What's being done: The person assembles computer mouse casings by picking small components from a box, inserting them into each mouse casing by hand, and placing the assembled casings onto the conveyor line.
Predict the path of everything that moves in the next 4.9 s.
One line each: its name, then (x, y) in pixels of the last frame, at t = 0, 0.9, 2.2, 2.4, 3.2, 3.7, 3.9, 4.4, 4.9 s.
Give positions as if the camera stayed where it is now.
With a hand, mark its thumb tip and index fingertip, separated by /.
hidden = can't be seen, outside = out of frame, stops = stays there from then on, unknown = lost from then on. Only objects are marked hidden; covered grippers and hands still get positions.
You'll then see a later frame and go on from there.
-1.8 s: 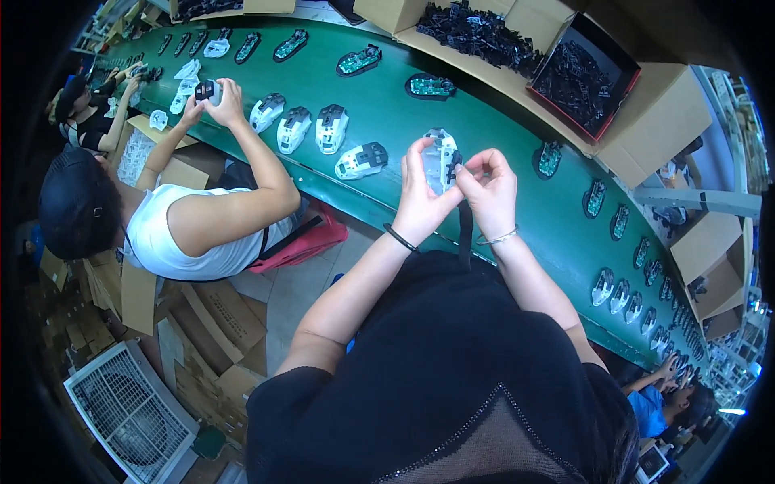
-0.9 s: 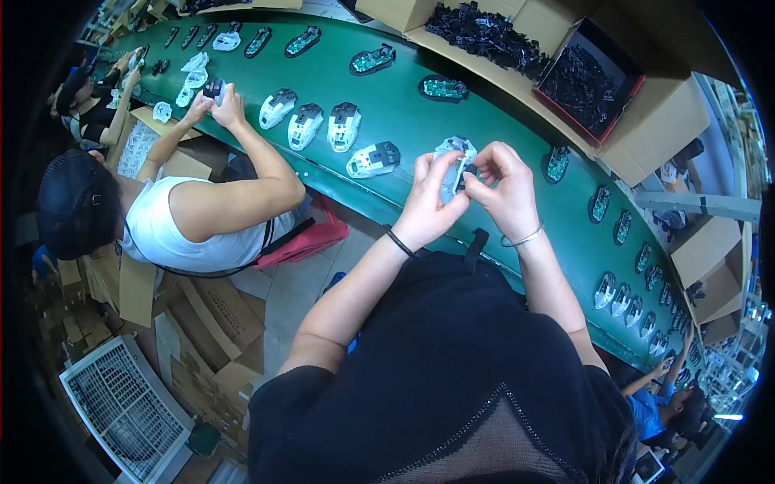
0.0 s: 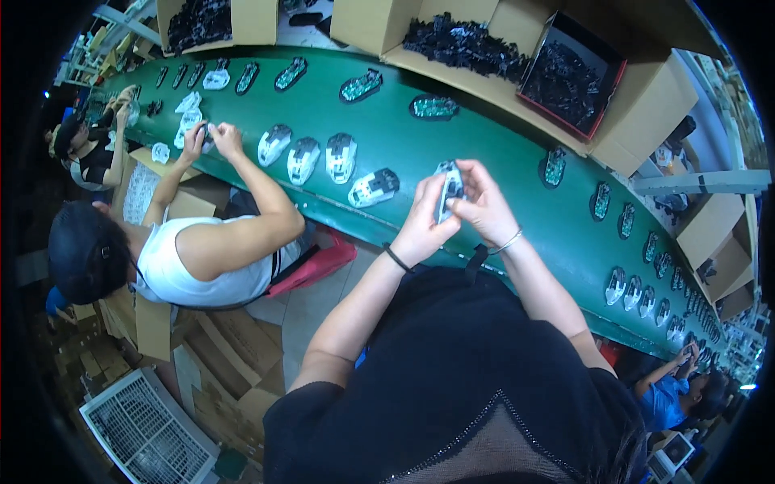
white and black mouse casing: (448, 190) (372, 156) (440, 176) (443, 185) (447, 184) (478, 183) (520, 214) (623, 279) (626, 276)
white and black mouse casing: (373, 189) (373, 189) (373, 189) (373, 189) (373, 189) (373, 189) (373, 189) (453, 203) (495, 171)
small black side-button piece: (454, 190) (376, 162) hidden hidden hidden hidden hidden hidden hidden
small black plastic insert: hidden (452, 57) (441, 172) (441, 178) (445, 182) (469, 184) (506, 213) hidden hidden
left hand: (457, 218)/(447, 174) (361, 161)/(373, 154) (458, 203)/(426, 155) (453, 200)/(427, 160) (442, 198)/(430, 160) (464, 199)/(458, 165) (488, 213)/(480, 187) (429, 218)/(424, 190) (444, 182)/(453, 169)
right hand: (449, 204)/(451, 166) (454, 61)/(453, 60) (451, 166)/(454, 163) (451, 176)/(456, 172) (451, 193)/(456, 162) (473, 198)/(479, 170) (519, 224)/(523, 200) (607, 267)/(618, 257) (565, 86)/(565, 83)

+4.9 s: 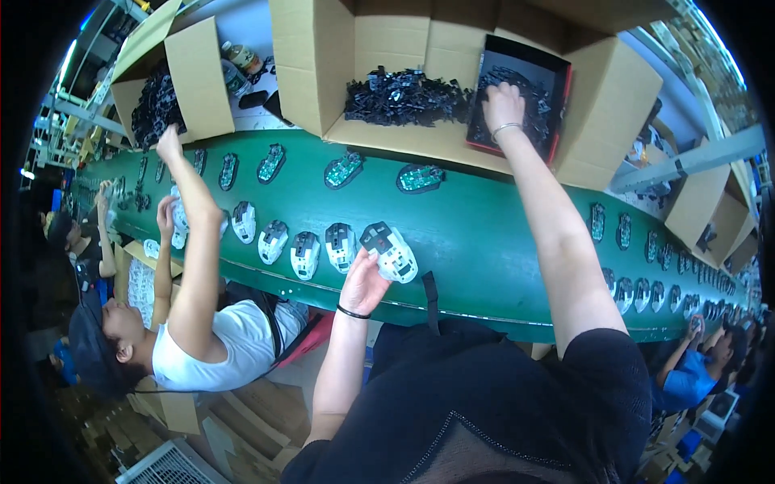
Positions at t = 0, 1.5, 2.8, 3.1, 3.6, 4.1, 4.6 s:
white and black mouse casing: (389, 252) (383, 274) (390, 245) (353, 236) (373, 235) (377, 242) (392, 264)
small black side-button piece: (487, 93) (400, 267) (403, 243) (371, 236) (391, 221) hidden hidden
small black plastic insert: hidden hidden hidden hidden (427, 78) (394, 208) (403, 249)
left hand: (373, 252)/(383, 234) (410, 280)/(385, 240) (409, 267)/(393, 229) (369, 241)/(350, 214) (383, 226)/(376, 216) (397, 245)/(376, 212) (418, 262)/(389, 228)
right hand: (493, 102)/(493, 98) (404, 258)/(388, 247) (401, 259)/(401, 231) (388, 162)/(387, 161) (422, 79)/(424, 73) (398, 199)/(406, 193) (418, 248)/(416, 241)

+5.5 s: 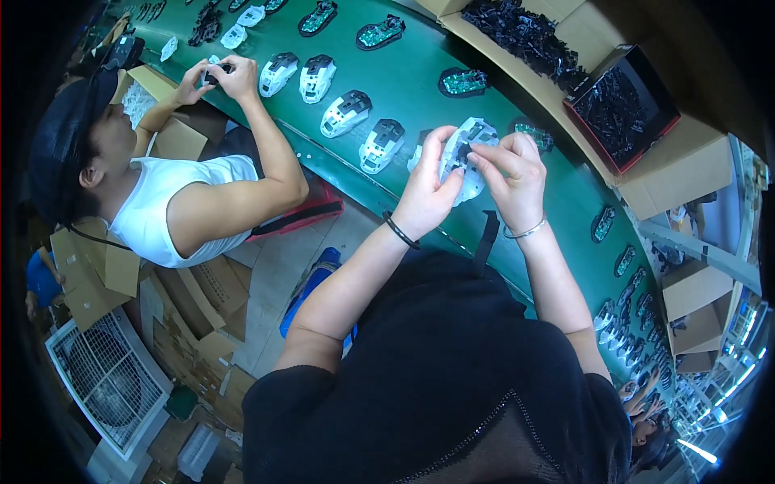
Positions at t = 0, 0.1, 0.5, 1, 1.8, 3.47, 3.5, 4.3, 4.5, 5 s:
white and black mouse casing: (467, 159) (470, 160) (475, 154) (527, 201) (593, 311) stops
white and black mouse casing: (381, 145) (381, 145) (381, 145) (381, 145) (429, 162) (460, 175) (460, 176) (471, 175) (471, 170) (473, 157)
small black plastic insert: (464, 152) (466, 153) (469, 152) (521, 196) hidden hidden hidden hidden hidden hidden
small black side-button piece: hidden hidden hidden hidden (611, 92) (465, 179) (465, 180) (475, 178) (473, 172) (475, 157)
left hand: (460, 171)/(456, 129) (461, 172)/(460, 131) (456, 166)/(457, 127) (491, 188)/(486, 161) (421, 171)/(416, 141) (477, 200)/(454, 140) (477, 200)/(455, 141) unknown
right hand: (476, 159)/(479, 148) (479, 156)/(483, 145) (469, 169)/(478, 141) (529, 213)/(531, 194) (610, 100)/(610, 94) (470, 189)/(480, 169) (469, 190)/(478, 169) (466, 191)/(481, 143) (466, 185)/(481, 139) (465, 168)/(477, 131)

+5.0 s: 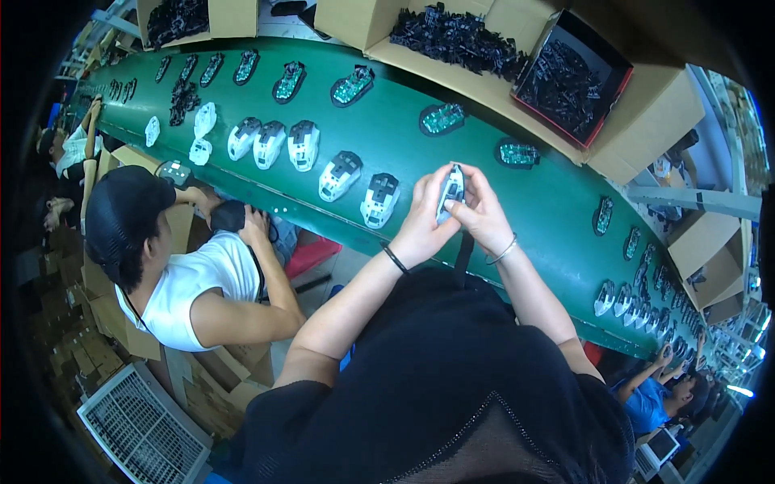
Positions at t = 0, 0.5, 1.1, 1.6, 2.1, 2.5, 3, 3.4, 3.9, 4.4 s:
white and black mouse casing: (451, 194) (379, 169) (381, 160) (390, 177) (372, 198) (371, 201) (360, 199) (353, 199) (381, 191) (592, 259)
small black side-button piece: (453, 192) (375, 166) (389, 162) hidden hidden hidden hidden hidden hidden hidden
small black plastic insert: hidden hidden (462, 55) (408, 161) (395, 184) (396, 185) (392, 186) (389, 185) (400, 182) hidden
left hand: (458, 220)/(448, 167) (372, 172)/(380, 154) (371, 157)/(384, 145) (392, 180)/(391, 153) (386, 187)/(385, 156) (396, 205)/(386, 159) (393, 206)/(384, 155) (390, 206)/(377, 158) (397, 201)/(388, 160) (385, 200)/(370, 173)
right hand: (445, 205)/(450, 167) (438, 50)/(437, 51) (461, 52)/(463, 51) (425, 170)/(422, 161) (414, 192)/(407, 182) (411, 180)/(410, 169) (405, 189)/(402, 179) (404, 191)/(405, 164) (411, 194)/(419, 163) (577, 264)/(589, 253)

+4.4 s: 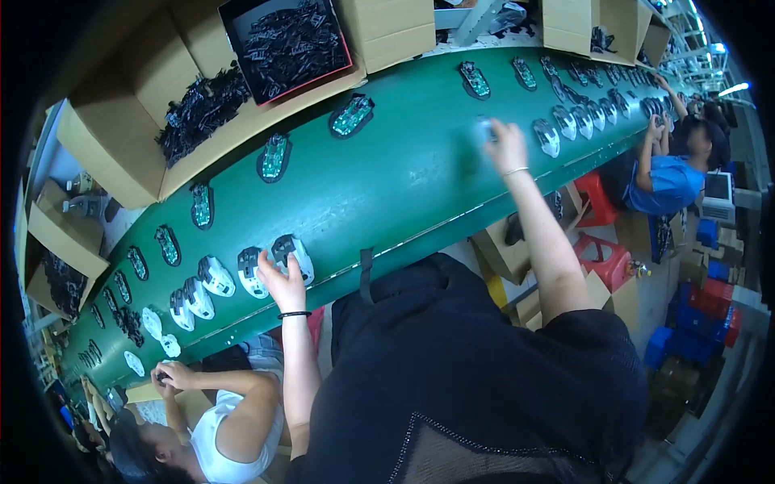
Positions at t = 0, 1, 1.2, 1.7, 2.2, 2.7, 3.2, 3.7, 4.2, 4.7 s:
white and black mouse casing: (486, 133) (527, 142) (534, 144) stops
white and black mouse casing: (292, 259) (279, 220) (273, 210) (269, 219) (265, 233) (259, 226) (241, 248) (227, 261) (233, 234) (236, 250)
small black side-button piece: hidden (299, 12) (266, 107) (264, 225) (265, 237) (260, 228) (232, 243) (222, 255) hidden hidden
small black plastic insert: hidden hidden hidden hidden hidden hidden hidden (187, 125) (230, 196) (223, 245)
left hand: (295, 255)/(268, 249) (270, 224)/(262, 209) (262, 218)/(252, 197) (300, 227)/(251, 204) (293, 242)/(241, 220) (285, 240)/(237, 216) (243, 252)/(220, 229) (211, 265)/(212, 247) (235, 242)/(216, 223) (239, 257)/(215, 237)
right hand: (488, 144)/(488, 126) (296, 15)/(292, 13) (276, 99)/(266, 97) (271, 224)/(259, 212) (268, 239)/(247, 201) (263, 242)/(239, 199) (236, 234)/(222, 216) (187, 127)/(185, 124) (234, 186)/(235, 181) (238, 248)/(232, 247)

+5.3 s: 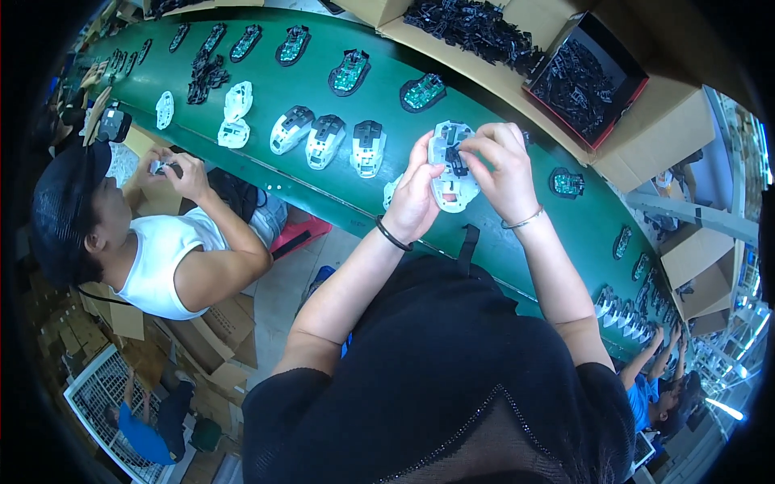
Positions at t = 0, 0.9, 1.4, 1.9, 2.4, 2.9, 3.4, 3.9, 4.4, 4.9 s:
white and black mouse casing: (453, 167) (437, 168) (457, 174) (589, 267) (602, 283) (602, 283) (602, 283) (602, 283) (602, 283) hidden
white and black mouse casing: (392, 194) (392, 194) (392, 194) (393, 182) (406, 175) (401, 154) (475, 154) (471, 165) (449, 163) (383, 152)
small black side-button piece: hidden hidden hidden hidden hidden (544, 33) (510, 158) (482, 166) (459, 164) (401, 147)
left hand: (438, 164)/(441, 130) (443, 182)/(437, 133) (441, 186)/(441, 139) (400, 181)/(386, 152) (415, 174)/(409, 159) (391, 127)/(421, 137) (482, 190)/(478, 144) (476, 207)/(474, 155) (453, 194)/(439, 144) (388, 151)/(381, 129)
right hand: (470, 157)/(470, 145) (456, 167)/(461, 156) (452, 183)/(463, 157) (570, 267)/(586, 258) (577, 181)/(580, 176) (546, 40)/(547, 37) (513, 164)/(516, 147) (483, 175)/(491, 138) (455, 174)/(462, 137) (443, 21)/(443, 20)

